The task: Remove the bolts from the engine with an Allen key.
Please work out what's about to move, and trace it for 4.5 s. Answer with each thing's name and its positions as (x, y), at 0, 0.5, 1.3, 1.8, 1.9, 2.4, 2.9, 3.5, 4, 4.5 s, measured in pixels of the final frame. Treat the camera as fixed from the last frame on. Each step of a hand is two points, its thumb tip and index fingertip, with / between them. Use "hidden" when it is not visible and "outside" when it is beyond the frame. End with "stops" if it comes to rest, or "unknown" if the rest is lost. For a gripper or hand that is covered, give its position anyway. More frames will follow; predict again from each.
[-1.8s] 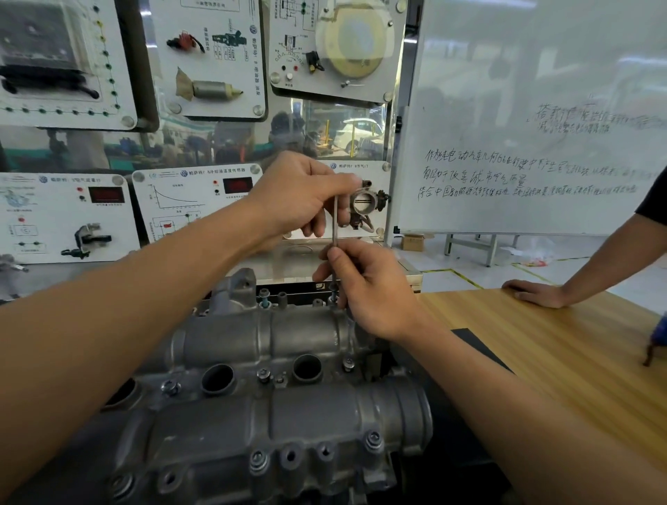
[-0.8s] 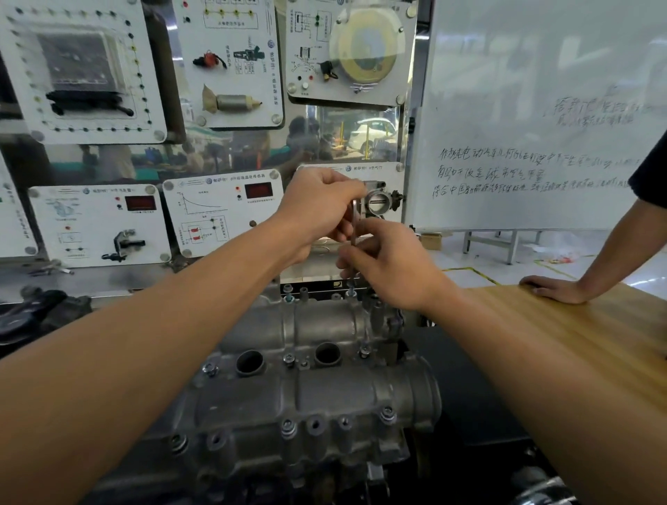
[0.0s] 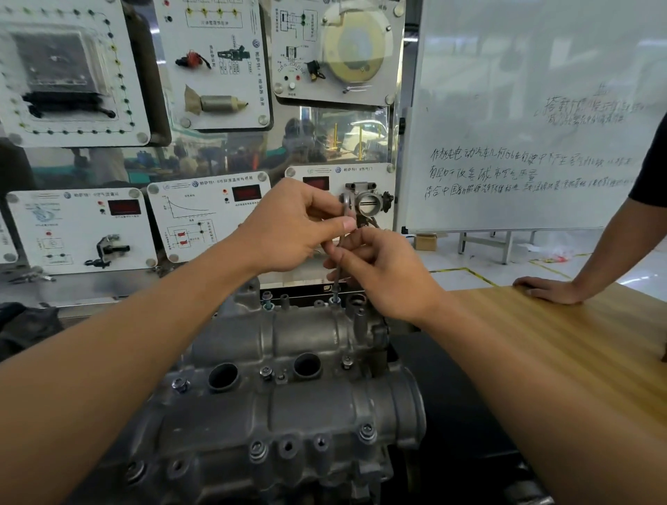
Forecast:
silver L-shaped Allen key: (340, 239) (337, 238) (334, 242) (348, 279) (358, 324) (374, 354) (372, 359) (379, 365) (375, 345) (377, 345)
left hand: (350, 223)/(356, 222) (333, 229)/(347, 217) (341, 220)/(346, 217) (363, 258)/(371, 251) (371, 297)/(381, 290) (384, 333)/(399, 323) (397, 339)/(375, 349) (384, 393)/(405, 376) (388, 387)/(369, 375) (379, 391)/(390, 371)
right hand: (331, 250)/(333, 253) (338, 254)/(324, 258) (329, 249)/(315, 259) (335, 299)/(355, 338) (349, 346)/(373, 390) (368, 369)/(378, 405) (369, 385)/(377, 407) (361, 323)/(375, 366) (355, 372)/(357, 364) (367, 358)/(355, 358)

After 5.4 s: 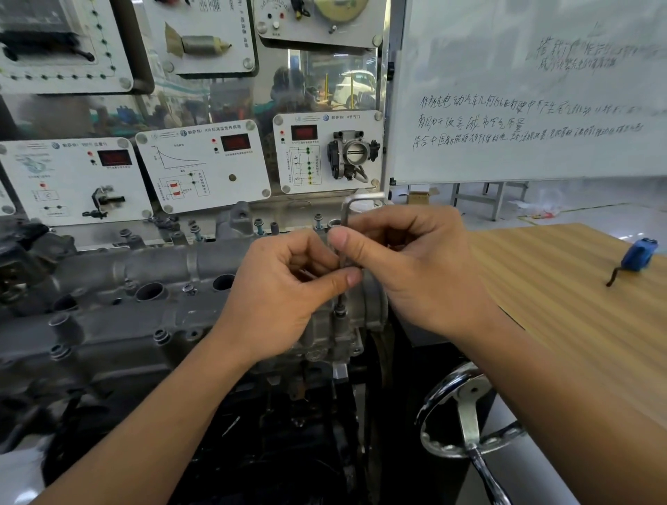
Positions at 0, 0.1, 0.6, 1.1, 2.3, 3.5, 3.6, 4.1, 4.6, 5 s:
silver L-shaped Allen key: (343, 245) (344, 222) (340, 218) (340, 249) (347, 219) (346, 216) (348, 240) (344, 244) (340, 212) (347, 210)
left hand: (359, 273)/(343, 267) (362, 274)/(340, 264) (355, 268)/(365, 258) (341, 265)/(364, 256) (363, 265)/(350, 256) (369, 264)/(346, 258) (356, 261)/(360, 239) (346, 265)/(349, 254) (363, 264)/(344, 254) (359, 265)/(361, 248)
right hand: (335, 237)/(335, 232) (327, 235)/(336, 233) (333, 228)/(322, 237) (333, 224)/(333, 250) (331, 235)/(337, 238) (332, 226)/(332, 235) (341, 218)/(335, 238) (333, 218)/(331, 233) (328, 225)/(328, 232) (329, 222)/(328, 233)

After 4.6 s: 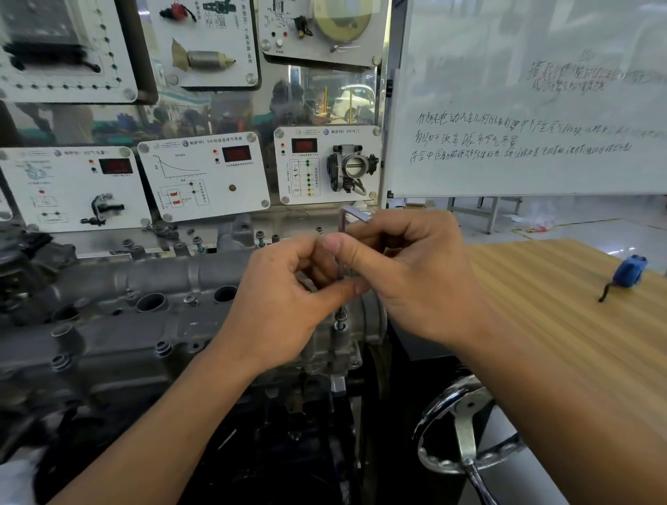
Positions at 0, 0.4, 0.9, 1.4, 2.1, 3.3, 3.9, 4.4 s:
silver L-shaped Allen key: (343, 229) (350, 227) (344, 259) (348, 259) (344, 233) (353, 237) (251, 276) (243, 276)
left hand: (364, 280)/(346, 269) (360, 280)/(363, 264) (360, 281)/(353, 274) (351, 278)/(360, 271) (361, 287)/(345, 279) (342, 276)/(354, 264) (249, 303)/(270, 289) (248, 297)/(263, 287)
right hand: (331, 242)/(331, 248) (332, 239)/(331, 249) (338, 234)/(330, 252) (342, 225)/(330, 249) (329, 234)/(334, 263) (351, 209)/(343, 234) (244, 251)/(249, 278) (221, 244)/(232, 270)

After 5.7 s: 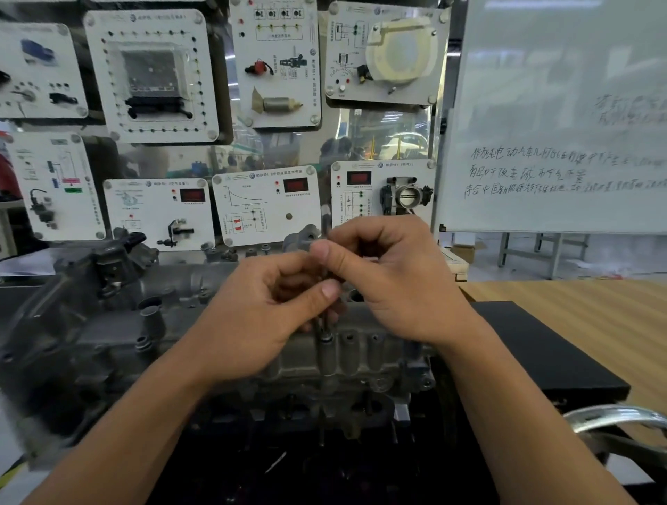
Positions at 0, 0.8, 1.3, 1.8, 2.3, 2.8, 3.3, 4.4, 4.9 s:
silver L-shaped Allen key: (322, 274) (319, 252) (327, 246) (323, 267) (328, 251) (328, 259) (314, 247) (325, 243) (322, 256)
right hand: (317, 247)/(315, 258) (310, 255)/(315, 263) (311, 258)/(314, 258) (327, 249)/(313, 259) (311, 259)/(326, 261) (316, 251)/(309, 257) (314, 255)/(309, 260) (308, 253)/(314, 260) (323, 246)/(307, 256)

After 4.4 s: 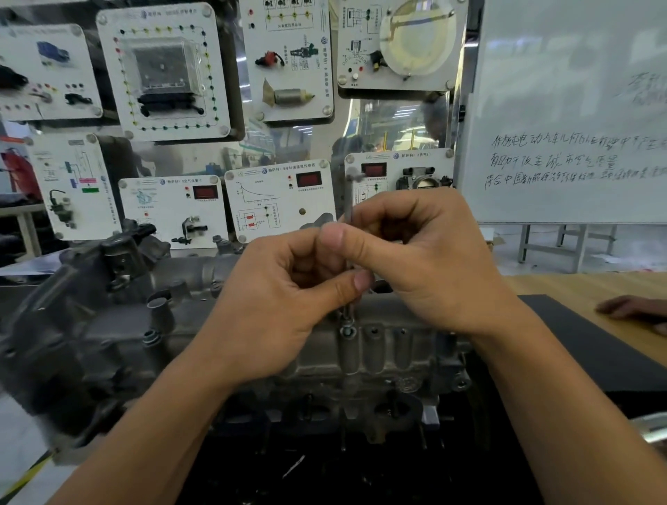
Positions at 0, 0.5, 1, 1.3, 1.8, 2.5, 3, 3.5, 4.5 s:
silver L-shaped Allen key: (347, 224) (343, 240) (348, 235) (348, 244) (342, 221) (357, 220) (342, 222) (342, 226) (358, 199)
left hand: (372, 279)/(369, 275) (352, 278)/(367, 269) (358, 271)/(379, 268) (364, 276)/(368, 275) (366, 272)/(369, 274) (378, 277)/(355, 285) (372, 281)/(352, 275) (364, 286)/(374, 296) (363, 320)/(373, 292)
right hand: (327, 235)/(334, 244) (344, 229)/(326, 241) (334, 218)/(333, 250) (340, 218)/(333, 249) (332, 228)/(330, 243) (330, 233)/(354, 249) (333, 234)/(328, 239) (339, 230)/(323, 244) (351, 177)/(334, 210)

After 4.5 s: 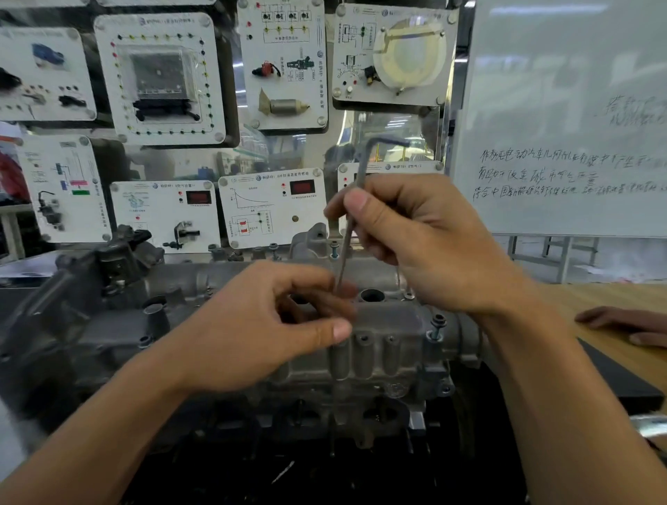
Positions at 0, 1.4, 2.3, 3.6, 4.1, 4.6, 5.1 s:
silver L-shaped Allen key: (351, 213) (237, 265) (237, 255) (229, 263) (234, 262) stops
left hand: (354, 328)/(363, 301) (250, 302)/(263, 302) (248, 294)/(274, 291) (250, 295)/(250, 299) (246, 290)/(269, 288) (262, 295)/(238, 301) (246, 298)/(260, 302)
right hand: (344, 193)/(328, 224) (227, 234)/(236, 263) (212, 241)/(235, 275) (226, 242)/(212, 256) (215, 252)/(216, 263) (208, 260)/(215, 257) (220, 239)/(212, 258)

